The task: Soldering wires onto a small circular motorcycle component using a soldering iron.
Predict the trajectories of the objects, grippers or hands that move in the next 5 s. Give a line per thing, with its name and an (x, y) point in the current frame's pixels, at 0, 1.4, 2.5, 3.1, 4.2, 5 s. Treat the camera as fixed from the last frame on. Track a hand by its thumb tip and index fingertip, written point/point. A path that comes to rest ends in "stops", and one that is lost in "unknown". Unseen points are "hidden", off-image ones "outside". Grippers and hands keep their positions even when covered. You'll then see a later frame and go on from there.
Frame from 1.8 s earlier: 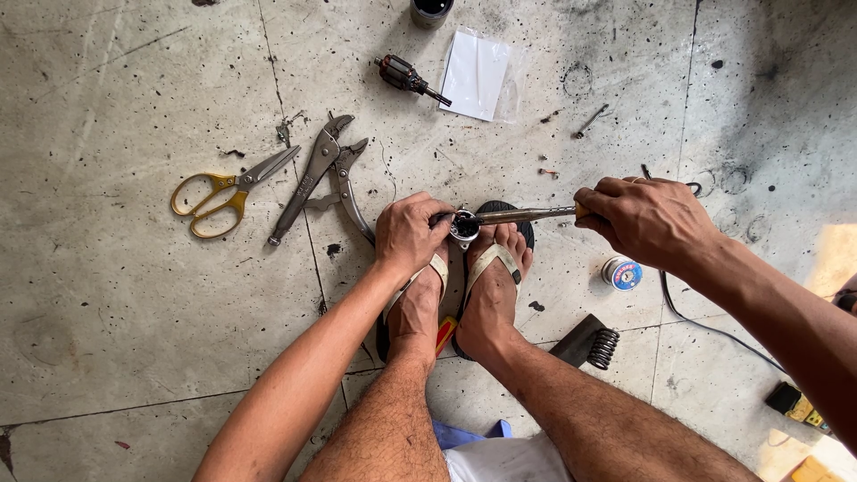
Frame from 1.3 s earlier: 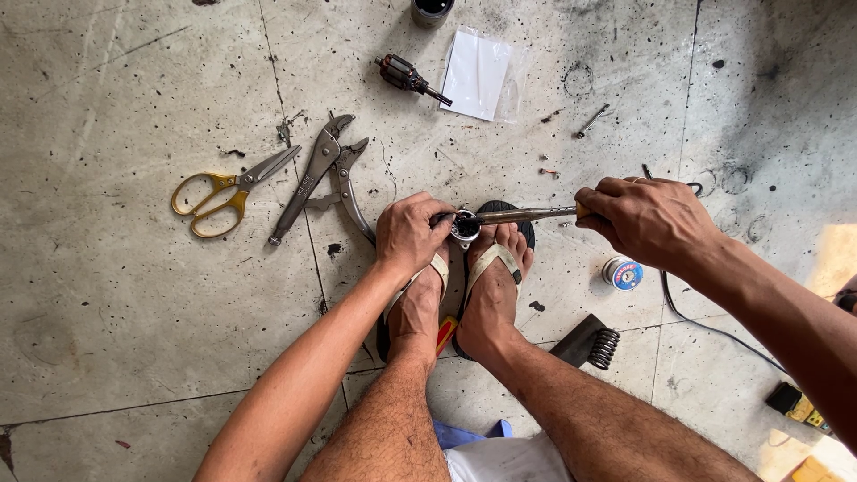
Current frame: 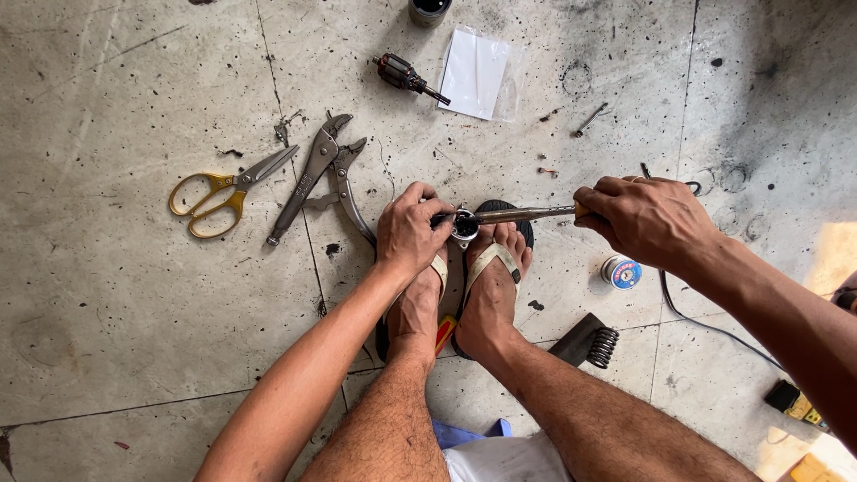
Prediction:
left hand: (446, 219)/(448, 213) (425, 233)/(418, 237) (428, 223)/(430, 223) (430, 224)/(426, 227) (429, 225)/(427, 228) (424, 217)/(425, 223)

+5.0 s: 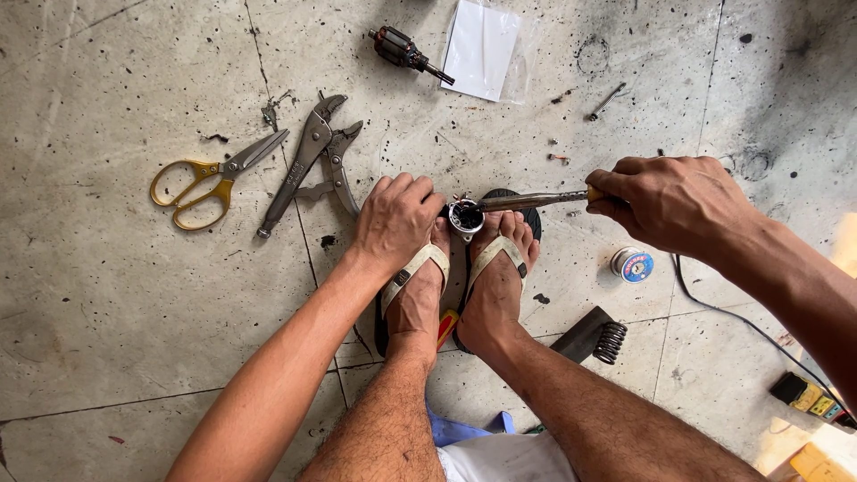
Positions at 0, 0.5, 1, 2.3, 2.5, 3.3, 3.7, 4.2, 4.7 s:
right hand: (594, 201)/(598, 186) (593, 199)/(592, 183) (595, 200)/(599, 185) (592, 201)/(597, 190) (590, 204)/(602, 195) (592, 205)/(595, 189) (586, 203)/(599, 192) (584, 202)/(603, 194) (611, 204)/(602, 189)

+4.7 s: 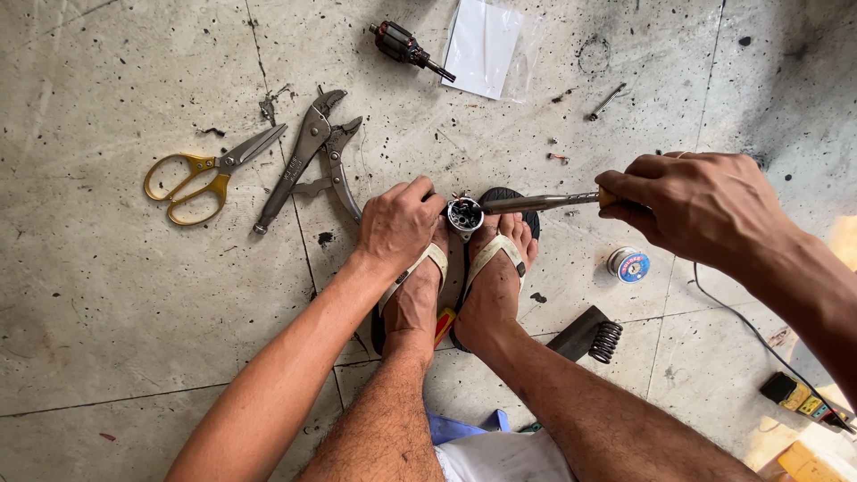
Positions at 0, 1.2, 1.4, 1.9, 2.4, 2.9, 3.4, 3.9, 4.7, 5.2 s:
soldering iron with yellow handle: (568, 199) (593, 210) (599, 210) (628, 208) (599, 267) (604, 275) (606, 273) (608, 269) stops
thin piece of solder wire: hidden (431, 204) (425, 207) (440, 200) (518, 206) (521, 212) (529, 219) (524, 210) (528, 205) (531, 201)
left hand: (429, 199)/(427, 211) (432, 206)/(427, 199) (429, 214)/(423, 208) (445, 212)/(444, 194) (511, 218)/(506, 205) (507, 230)/(498, 218) (517, 241)/(507, 227) (519, 240)/(501, 221) (518, 229)/(502, 214) (514, 224)/(508, 214)
right hand: (615, 203)/(606, 187) (642, 192)/(640, 192) (651, 189)/(648, 196) (688, 207)/(681, 198) (634, 302)/(594, 320) (636, 318)/(593, 312) (638, 319)/(601, 300) (640, 319)/(605, 293) (637, 314)/(607, 287) (637, 312)/(607, 285)

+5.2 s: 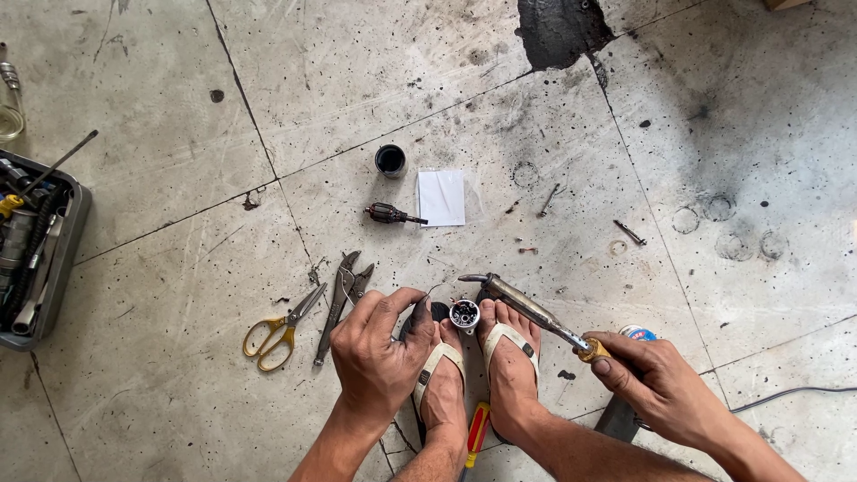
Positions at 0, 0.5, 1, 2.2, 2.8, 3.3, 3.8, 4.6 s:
soldering iron with yellow handle: (558, 329) (558, 329) (559, 330) (572, 334) (570, 333) (573, 333) (570, 293) (543, 267)
thin piece of solder wire: (431, 289) (431, 289) (432, 289) (430, 316) (433, 314) (434, 314) (393, 333) (442, 324)
left hand: (428, 306)/(417, 299) (428, 305)/(417, 300) (428, 305)/(417, 300) (429, 328)/(422, 315) (429, 329)/(423, 315) (429, 329)/(424, 318) (348, 281)/(352, 266) (355, 256)/(362, 256)
right hand: (594, 361)/(577, 350) (594, 362)/(576, 350) (593, 363)/(576, 350) (594, 351)/(599, 318) (594, 350)/(598, 317) (594, 350)/(599, 318) (559, 349)/(572, 327) (500, 346)/(520, 335)

